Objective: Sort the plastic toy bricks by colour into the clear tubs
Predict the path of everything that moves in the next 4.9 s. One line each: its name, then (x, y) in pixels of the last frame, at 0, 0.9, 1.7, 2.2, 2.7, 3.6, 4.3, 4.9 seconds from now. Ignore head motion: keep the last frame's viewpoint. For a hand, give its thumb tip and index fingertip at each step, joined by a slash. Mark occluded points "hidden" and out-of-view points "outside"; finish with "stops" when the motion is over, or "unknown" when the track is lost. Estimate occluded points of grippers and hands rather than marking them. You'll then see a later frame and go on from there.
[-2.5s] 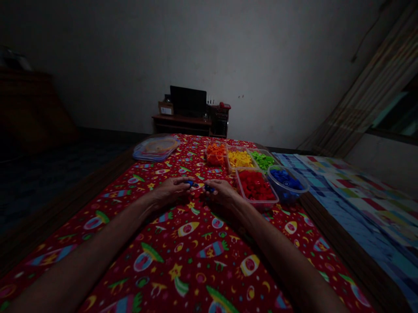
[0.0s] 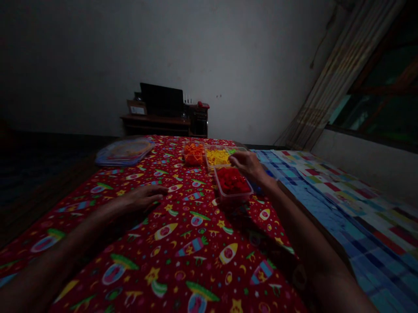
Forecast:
left hand: (165, 197)/(168, 194) (155, 191)/(161, 192) (155, 191)/(161, 192) (155, 191)/(161, 191) (155, 191)/(161, 192) (176, 173)/(184, 170) (182, 168)/(189, 167) (187, 167)/(191, 163)

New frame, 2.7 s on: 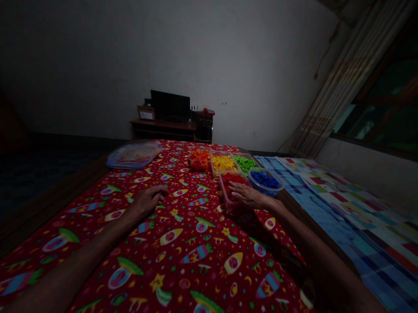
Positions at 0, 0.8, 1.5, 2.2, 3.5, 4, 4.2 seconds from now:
clear tub of orange bricks: (199, 160) (199, 160) (199, 160) (199, 160) (197, 167) stops
left hand: (162, 195)/(167, 196) (183, 178)/(190, 175) (188, 173)/(195, 173) (194, 172)/(197, 168) (191, 160)/(197, 157) (195, 155)/(196, 158) (196, 156)/(198, 155)
right hand: (232, 193)/(226, 189) (216, 167)/(214, 166) (195, 167)/(189, 165) (193, 163)/(192, 164) (207, 163)/(204, 165) stops

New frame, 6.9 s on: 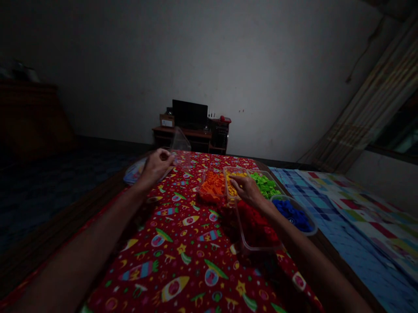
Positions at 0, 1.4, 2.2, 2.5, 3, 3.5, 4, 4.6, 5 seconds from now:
clear rectangular lid: (181, 149) (212, 182) (207, 178) stops
round clip lid with yellow rim: (152, 167) (152, 167) (152, 167) (152, 167) (153, 167) (155, 157) (247, 202) (272, 227) (303, 208)
left hand: (173, 157)/(171, 158) (206, 175)/(202, 183) (190, 171)/(188, 175) (165, 173)/(164, 171) (159, 171)/(157, 172) (145, 157)/(145, 154) (228, 197)/(222, 199) (243, 205)/(237, 213) (245, 213)/(234, 219)
right hand: (231, 181)/(227, 180) (226, 188)/(224, 189) (220, 180)/(217, 179) (221, 177)/(221, 180) (237, 175)/(230, 176) (241, 181)/(234, 180) (269, 192)/(264, 187) (291, 217)/(285, 207) (321, 211)/(320, 201)

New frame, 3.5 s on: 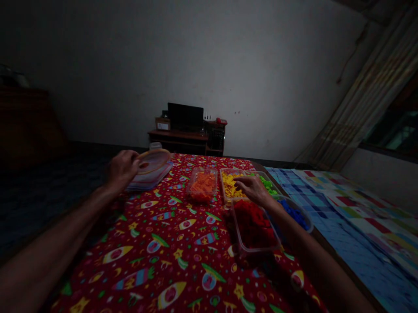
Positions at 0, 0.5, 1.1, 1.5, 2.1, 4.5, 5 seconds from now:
round clip lid with yellow rim: (150, 162) (244, 204) (271, 228) (300, 207) (292, 210) (306, 231) (306, 231)
clear tub of red bricks: (254, 227) (254, 227) (254, 227) (251, 225) (242, 230) (246, 236) (246, 236)
round clear tub of blue bricks: (293, 217) (293, 217) (293, 217) (293, 217) (289, 220) (303, 241) (303, 241)
left hand: (140, 162)/(139, 159) (224, 200)/(218, 202) (240, 207)/(234, 215) (242, 215)/(231, 222) (242, 205)/(237, 208) (179, 180)/(180, 178) (164, 176)/(165, 177)
right hand: (237, 182)/(230, 182) (264, 192)/(260, 188) (287, 217)/(281, 207) (316, 210)/(316, 199) (308, 208)/(301, 209) (336, 214)/(328, 212) (313, 210)/(304, 208)

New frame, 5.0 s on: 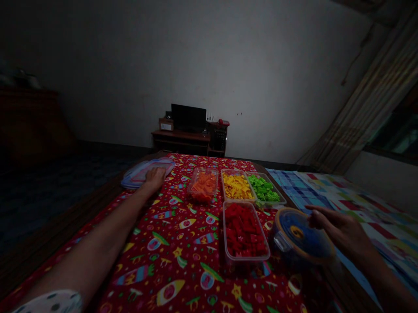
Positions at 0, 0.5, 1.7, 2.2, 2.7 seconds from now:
rectangular clip lid with pink rim: (151, 170) (149, 154) (245, 230) (246, 230) (248, 238)
left hand: (166, 175)/(167, 176) (147, 156)/(146, 150) (228, 232)/(219, 216) (233, 219)/(231, 222) (234, 232)/(234, 233)
right hand: (313, 212)/(304, 210) (311, 218)/(300, 213) (260, 225)/(261, 228) unknown

